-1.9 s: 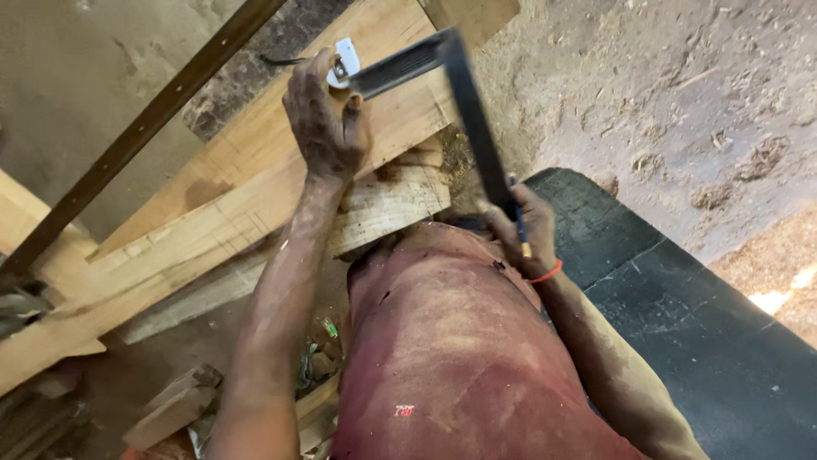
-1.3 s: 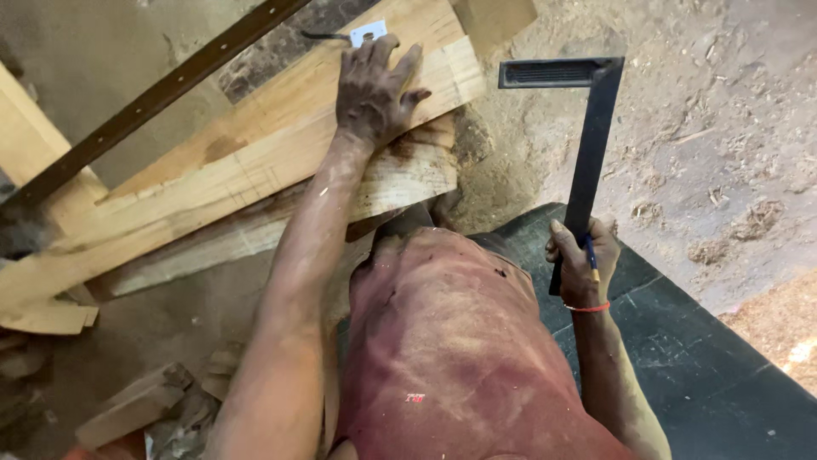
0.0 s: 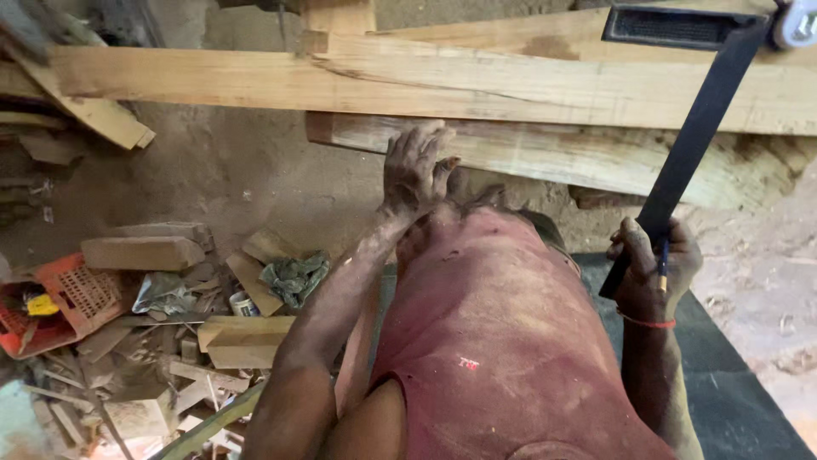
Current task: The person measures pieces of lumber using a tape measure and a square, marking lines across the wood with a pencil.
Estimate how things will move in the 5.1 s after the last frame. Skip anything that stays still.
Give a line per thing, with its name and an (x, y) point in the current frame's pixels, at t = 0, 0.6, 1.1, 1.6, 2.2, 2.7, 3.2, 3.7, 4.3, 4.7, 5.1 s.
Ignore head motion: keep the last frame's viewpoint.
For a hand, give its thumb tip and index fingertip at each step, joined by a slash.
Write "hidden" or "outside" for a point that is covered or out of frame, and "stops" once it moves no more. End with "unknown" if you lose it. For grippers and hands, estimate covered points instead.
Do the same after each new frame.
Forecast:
black metal try square: (712, 102) (602, 96) (568, 117) (537, 104) (491, 84) (484, 80) (486, 80) (503, 67) (503, 74) (530, 44) (527, 47)
blue pencil: (664, 262) (587, 231) (535, 222) (510, 203) (490, 195) (481, 189) (510, 174) (511, 150) (504, 159) (550, 136) (565, 94)
left hand: (457, 159)/(447, 132) (352, 152)/(350, 142) (295, 91)/(290, 81) (337, 57)/(330, 30) (390, 6)/outside (467, 28)/outside (470, 25)/outside (481, 22)/outside (483, 23)/outside (486, 26)/outside (482, 33)/outside
right hand: (630, 222)/(635, 225) (555, 203)/(562, 199) (516, 195)/(527, 197) (494, 178)/(498, 183) (470, 168)/(475, 175) (464, 168)/(464, 175) (493, 153)/(495, 160) (491, 131)/(498, 139) (485, 142)/(496, 147) (536, 110)/(540, 117) (565, 73)/(558, 67)

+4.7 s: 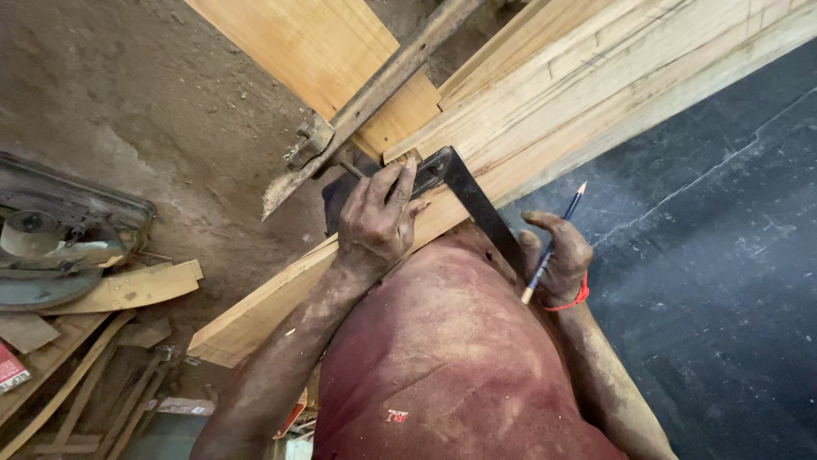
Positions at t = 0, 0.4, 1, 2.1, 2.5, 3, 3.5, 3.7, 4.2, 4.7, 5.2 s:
blue pencil: (554, 243) (541, 248) (520, 234) (521, 231) (523, 228) (523, 229) (531, 232) (527, 225) (529, 228) (554, 260) (523, 234)
right hand: (522, 227)/(532, 215) (527, 233)/(516, 202) (501, 210)/(488, 184) (499, 208)/(489, 184) (499, 207)/(488, 184) (500, 206)/(486, 182) (505, 209)/(492, 187) (505, 203)/(492, 181) (506, 210)/(492, 185) (531, 240)/(522, 218) (504, 214)/(490, 187)

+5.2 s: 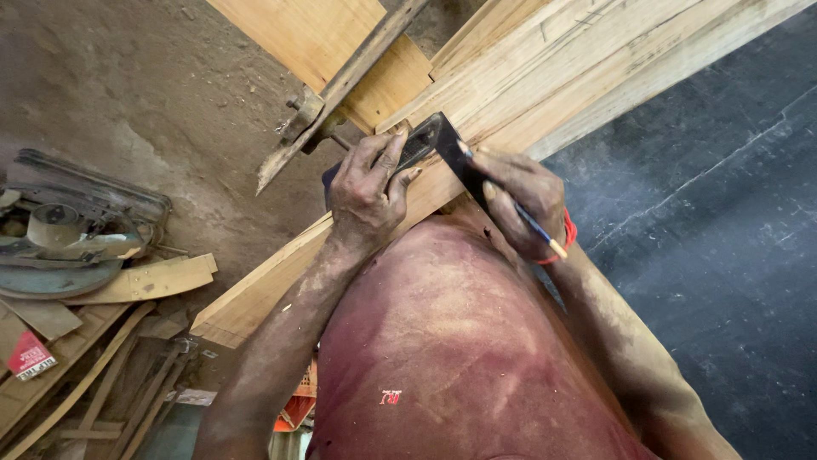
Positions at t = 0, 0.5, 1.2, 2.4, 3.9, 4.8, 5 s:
black metal try square: (460, 158) (458, 147) (463, 157) (460, 158) (651, 94) (655, 145) (664, 138)
blue pencil: (514, 204) (483, 209) (514, 252) (508, 244) (576, 210) (593, 207) (597, 202)
long pale pencil-marked wooden plank: (551, 92) (551, 92) (551, 92) (551, 92) (462, 147) (509, 147) (503, 131)
left hand: (409, 174)/(404, 130) (415, 172)/(406, 129) (412, 171)/(405, 128) (412, 172)/(404, 130) (347, 288)/(319, 249) (336, 284)/(309, 237) (331, 272)/(313, 236)
right hand: (494, 185)/(478, 158) (465, 192)/(455, 171) (491, 230)/(485, 212) (485, 221)/(478, 199) (554, 177)/(569, 194) (592, 169)/(595, 178) (596, 167)/(597, 172)

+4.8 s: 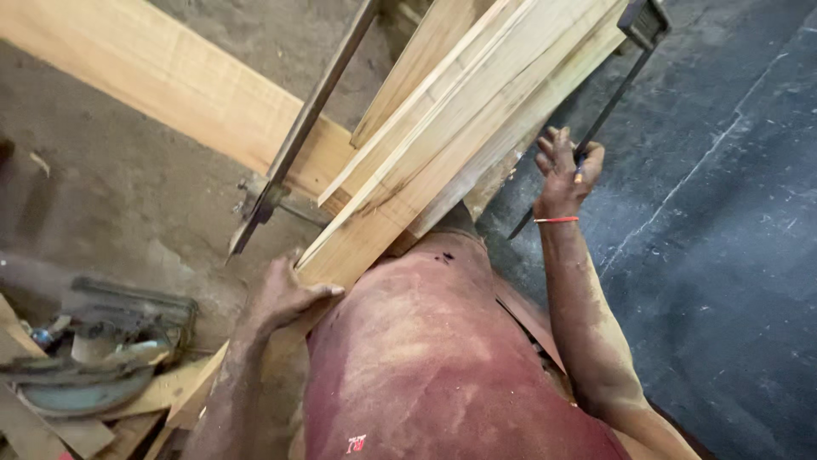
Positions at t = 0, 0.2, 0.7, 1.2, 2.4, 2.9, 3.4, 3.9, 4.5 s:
black metal try square: (622, 89) (629, 80) (635, 81) (680, 34) (762, 16) (756, 29) outside outside outside
blue pencil: (581, 167) (584, 161) (595, 161) (631, 118) hidden hidden hidden outside outside
long pale pencil-marked wooden plank: (466, 121) (458, 109) (412, 144) (340, 167) (315, 120) (315, 117) (321, 142) (339, 155) (341, 166)
left hand: (339, 292)/(310, 255) (333, 282)/(314, 254) (309, 293)/(274, 252) (267, 300)/(221, 271) (228, 238)/(193, 232) (227, 220)/(180, 214) (288, 249)/(228, 225) (357, 208)/(278, 182) (359, 202)/(284, 186)
right hand: (567, 130)/(575, 140) (570, 127)/(576, 134) (581, 125)/(586, 132) (615, 81)/(619, 86) (666, 61)/(675, 66) (672, 63)/(673, 74) outside outside outside

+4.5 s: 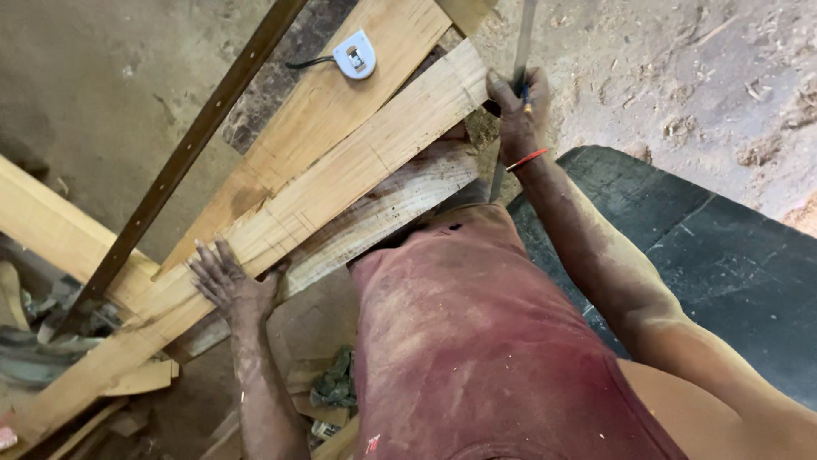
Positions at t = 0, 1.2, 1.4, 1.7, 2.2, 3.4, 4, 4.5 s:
black metal try square: (525, 38) (510, 5) outside outside outside outside outside outside
blue pencil: (526, 98) hidden hidden hidden (551, 15) outside outside outside
long pale pencil-marked wooden plank: (274, 227) (253, 237) (256, 233) (264, 230) (269, 221) (270, 227) (273, 217) (283, 195)
left hand: (288, 265)/(215, 237) (286, 259)/(207, 241) (279, 254)/(210, 236) (277, 263)/(219, 229) (282, 263)/(229, 220) (282, 268)/(240, 217) (270, 252)/(236, 251) (264, 223)/(233, 222)
right hand: (495, 76)/(510, 79) (491, 45)/(510, 43) (495, 40)/(517, 40) (498, 37)/(517, 33) (500, 23)/(519, 10) outside outside outside

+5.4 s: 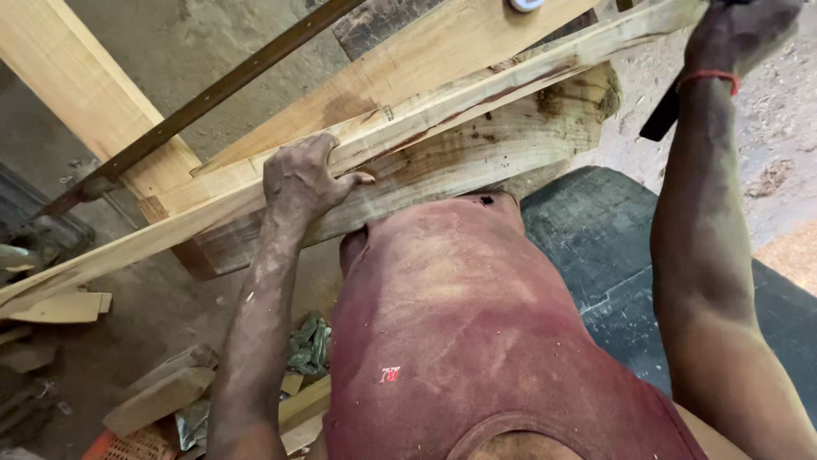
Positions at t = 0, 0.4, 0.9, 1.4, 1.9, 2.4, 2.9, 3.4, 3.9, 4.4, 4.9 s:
black metal try square: (666, 109) (607, 78) (429, 123) (403, 131) (400, 110) (403, 106) (404, 107) (404, 110) stops
blue pencil: (622, 102) (581, 175) (455, 197) (441, 203) (456, 144) (441, 143) (441, 143) (440, 141) (442, 144) (448, 143) (447, 151)
long pale pencil-marked wooden plank: (351, 147) (333, 156) (298, 156) stops
left hand: (375, 181)/(332, 151) (382, 184)/(336, 90) (379, 161)/(339, 45) (377, 149)/(355, 65) (380, 147)/(357, 54) (381, 145)/(360, 56) (383, 147)/(361, 55) (382, 150)/(361, 59) (381, 151)/(364, 61) stops
right hand: outside/(725, 6) (556, 138)/(578, 157) (423, 183)/(449, 182) (414, 196)/(434, 195) (442, 126)/(434, 115) (427, 117)/(426, 100) (424, 117)/(421, 96) (421, 115)/(420, 92) (425, 119)/(422, 95) stops

